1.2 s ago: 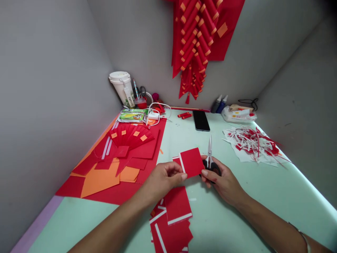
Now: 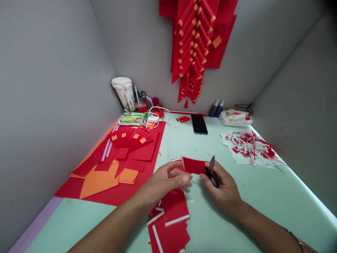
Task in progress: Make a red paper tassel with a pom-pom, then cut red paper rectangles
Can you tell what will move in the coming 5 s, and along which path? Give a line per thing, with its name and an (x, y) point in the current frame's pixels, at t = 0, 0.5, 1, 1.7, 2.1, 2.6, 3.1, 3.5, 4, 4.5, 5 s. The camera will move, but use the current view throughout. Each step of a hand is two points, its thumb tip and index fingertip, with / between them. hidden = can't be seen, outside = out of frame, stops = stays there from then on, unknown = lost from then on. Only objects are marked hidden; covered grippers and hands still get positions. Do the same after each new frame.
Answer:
black-handled scissors: (211, 172) (205, 174) (200, 161) (197, 172) (197, 170) (197, 171) (196, 176) stops
red paper rectangle with white tape strips: (193, 166) (177, 171) (180, 173) (178, 169) (176, 162) (168, 154) (167, 156) (168, 156) stops
left hand: (188, 175)/(186, 167) (181, 168)/(179, 157) (181, 169)/(178, 169) (175, 172)/(184, 171) (176, 164)/(174, 160) (171, 157)/(169, 156) (173, 161)/(160, 163) (175, 162)/(161, 163) (175, 163)/(159, 166) (175, 163)/(163, 165) (176, 164)/(165, 164)
right hand: (203, 175)/(200, 165) (199, 177)/(196, 164) (212, 164)/(198, 159) (201, 181)/(193, 167) (202, 176)/(194, 165) (201, 180)/(194, 166) (197, 183)/(192, 168) (198, 185)/(190, 170) (199, 185)/(190, 170) (199, 184)/(189, 171) (199, 182)/(190, 169)

